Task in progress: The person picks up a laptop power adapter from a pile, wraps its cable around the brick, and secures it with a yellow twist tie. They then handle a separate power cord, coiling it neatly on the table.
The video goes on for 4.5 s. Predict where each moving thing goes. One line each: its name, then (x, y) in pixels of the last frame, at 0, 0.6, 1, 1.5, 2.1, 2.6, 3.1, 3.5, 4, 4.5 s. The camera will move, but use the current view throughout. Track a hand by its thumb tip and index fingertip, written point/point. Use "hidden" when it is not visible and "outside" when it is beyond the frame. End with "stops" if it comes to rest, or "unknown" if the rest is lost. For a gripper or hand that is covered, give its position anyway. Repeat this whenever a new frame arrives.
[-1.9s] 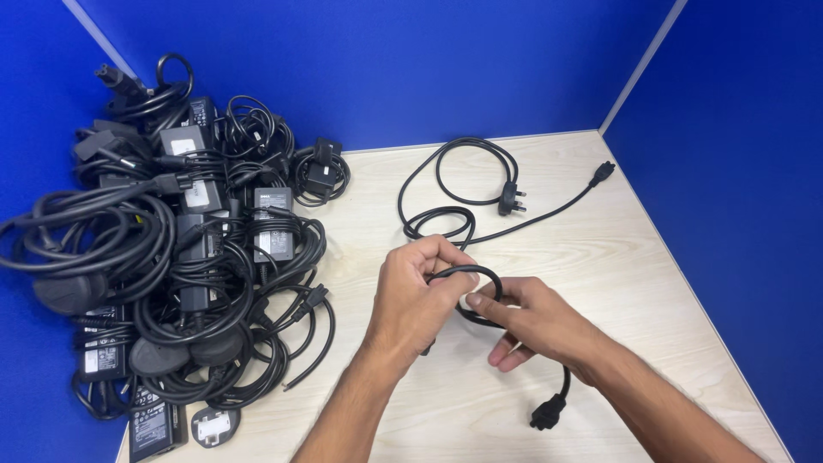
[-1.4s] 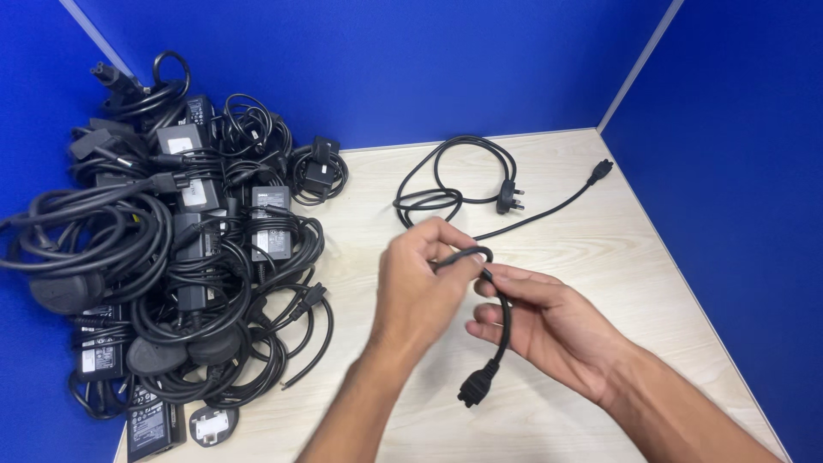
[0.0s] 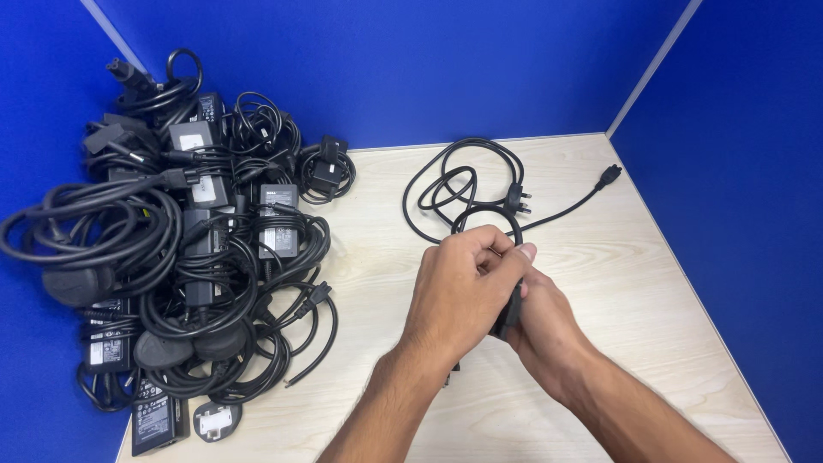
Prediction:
black power cord with three-pin plug: (486, 208) (471, 241) (461, 252) (525, 245) (509, 273) (516, 279) (478, 248) (491, 304) (466, 292) (476, 298)
left hand: (527, 255)/(520, 278) (489, 257)/(500, 291) (438, 204)/(458, 219) (535, 298)/(512, 317) (425, 305)/(396, 271) (431, 285)/(418, 246) (414, 286)/(459, 257) (435, 228)/(432, 226) (462, 240)/(454, 266) (479, 242)/(470, 266)
right hand: (517, 253)/(475, 268) (528, 242)/(502, 263) (528, 282)/(518, 284) (555, 296)/(534, 283) (548, 321)/(554, 303) (431, 369)/(449, 346) (521, 242)/(501, 275) (589, 258)/(575, 263) (467, 356)/(483, 308) (490, 267)/(498, 255)

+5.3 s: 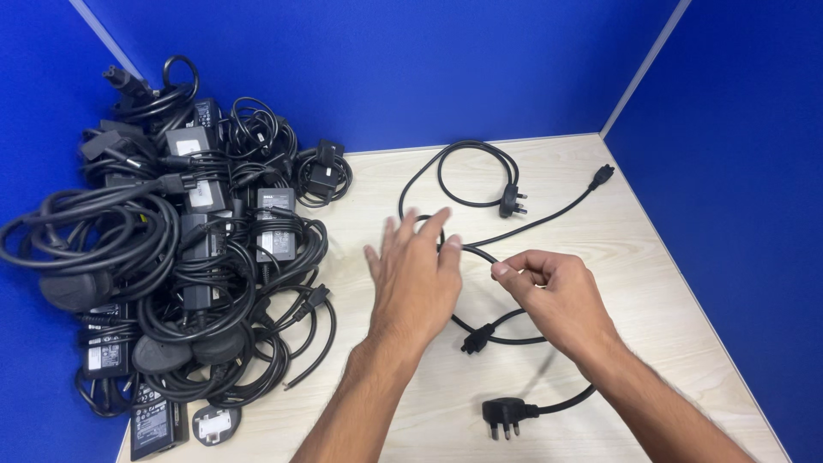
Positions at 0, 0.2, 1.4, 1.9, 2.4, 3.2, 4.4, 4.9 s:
black power cord with three-pin plug: (478, 255) (467, 310) (474, 320) (464, 317) (463, 319) (471, 314) (490, 279) (457, 271)
left hand: (451, 247)/(447, 220) (493, 263)/(478, 260) (476, 239)/(453, 273) (437, 222)/(429, 251) (464, 238)/(442, 234) (469, 233)/(457, 249) (494, 262)/(461, 281) (438, 237)/(421, 257)
right hand: (498, 272)/(502, 285) (490, 264)/(497, 276) (469, 267)/(484, 261) (509, 258)/(492, 279) (507, 256)/(494, 269) (503, 248)/(490, 257) (627, 168)/(585, 219) (671, 160)/(626, 217)

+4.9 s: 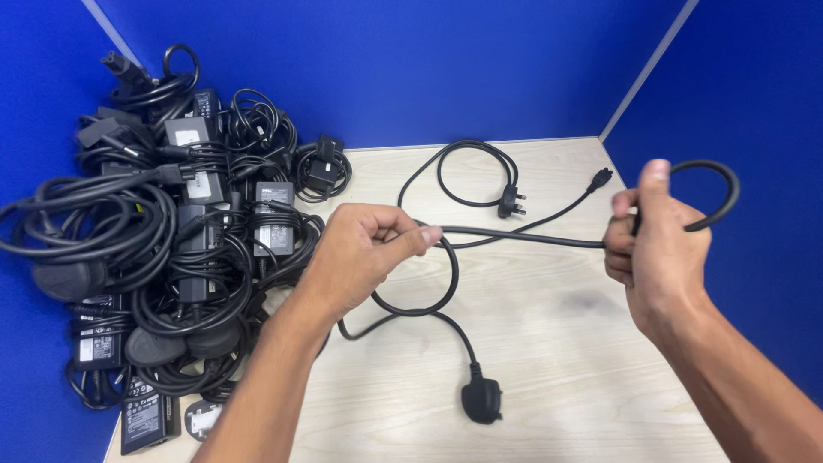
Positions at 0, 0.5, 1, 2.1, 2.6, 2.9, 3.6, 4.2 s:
black power cord with three-pin plug: (454, 270) (467, 282) (492, 299) (494, 286) (550, 189) (524, 228) (484, 259) (477, 275)
left hand: (436, 236)/(419, 256) (491, 191)/(481, 235) (489, 222)/(458, 252) (460, 179)/(459, 193) (402, 254)/(400, 283) (418, 184)/(428, 218) (388, 182)/(408, 205) (410, 255)/(337, 235)
right hand: (666, 162)/(621, 217) (462, 242)/(482, 228) (480, 243)/(479, 274) (522, 211)/(508, 226) (641, 188)/(628, 202) (491, 251)/(509, 267) (489, 274)/(491, 292) (474, 314)/(521, 295)

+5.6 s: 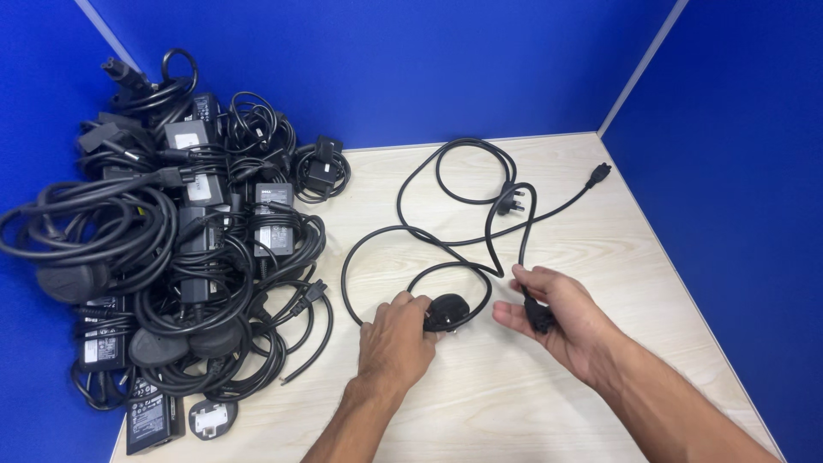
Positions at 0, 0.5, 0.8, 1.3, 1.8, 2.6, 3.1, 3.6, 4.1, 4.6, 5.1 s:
black power cord with three-pin plug: (460, 262) (472, 263) (462, 267) (456, 262) (494, 279) (468, 213) (443, 170) (432, 324) (494, 234) (500, 265) (435, 234)
left hand: (434, 339)/(428, 317) (443, 254)/(438, 284) (454, 259)/(437, 302) (444, 233)/(438, 283) (466, 215)/(474, 263) (445, 193)/(442, 254) (295, 139)/(336, 157) (436, 162)/(462, 200) (480, 224)/(487, 296) (433, 190)/(417, 254) (322, 151)/(326, 208)
right hand: (521, 272)/(526, 280) (490, 301)/(519, 273) (483, 271)/(487, 234) (461, 281)/(458, 242) (516, 189)/(546, 168) (483, 217)/(483, 228) (510, 256)/(502, 267) (452, 338)/(468, 339) (479, 251)/(499, 237) (493, 195)/(488, 238) (490, 190)/(499, 231)

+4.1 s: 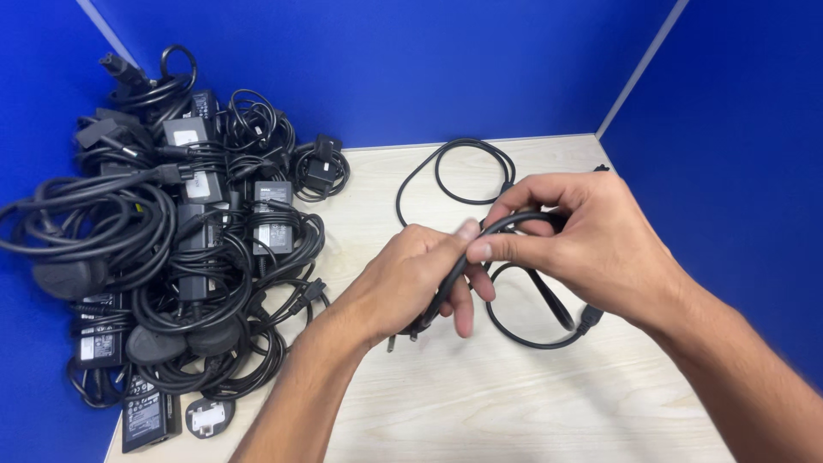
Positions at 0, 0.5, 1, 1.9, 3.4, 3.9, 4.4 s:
black power cord with three-pin plug: (491, 231) (496, 261) (433, 231) (431, 170) (459, 276) (471, 284) (343, 192)
left hand: (477, 221)/(485, 293) (430, 187)/(414, 250) (320, 149)/(324, 205) (304, 132)/(322, 150) (371, 151)/(393, 193) (391, 167)/(401, 196) (177, 117)/(222, 143)
right hand: (476, 248)/(496, 235) (490, 192)/(485, 236) (487, 188)/(496, 229) (531, 243)/(546, 255) (510, 164)/(484, 167) (539, 165)/(504, 208) (512, 283)/(527, 301)

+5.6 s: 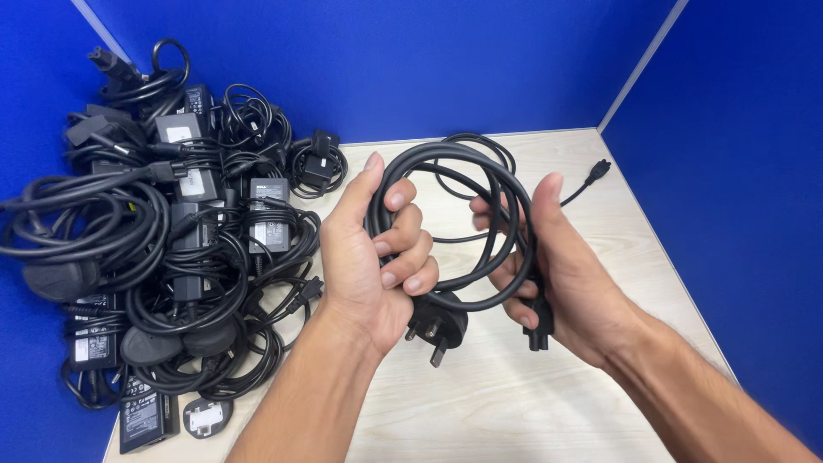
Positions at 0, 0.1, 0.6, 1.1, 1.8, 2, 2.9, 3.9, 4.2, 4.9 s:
black power cord with three-pin plug: (482, 264) (484, 264) (461, 293) (477, 273) (457, 261) (468, 262) (465, 285) (446, 240) (456, 233) (451, 270)
left hand: (369, 156)/(390, 205) (371, 155)/(394, 197) (378, 156)/(393, 201) (435, 195)/(446, 222) (382, 152)/(408, 163) (403, 159)/(431, 167) (416, 234)/(450, 170) (340, 162)/(338, 193) (355, 132)/(363, 193) (350, 106)/(352, 205)
right hand: (546, 178)/(467, 224) (502, 199)/(471, 227) (526, 191)/(486, 246) (570, 150)/(537, 222) (532, 165)/(496, 233) (544, 166)/(508, 231) (547, 148)/(524, 220) (515, 257)/(503, 231) (512, 219)/(504, 171) (468, 217)/(465, 201)

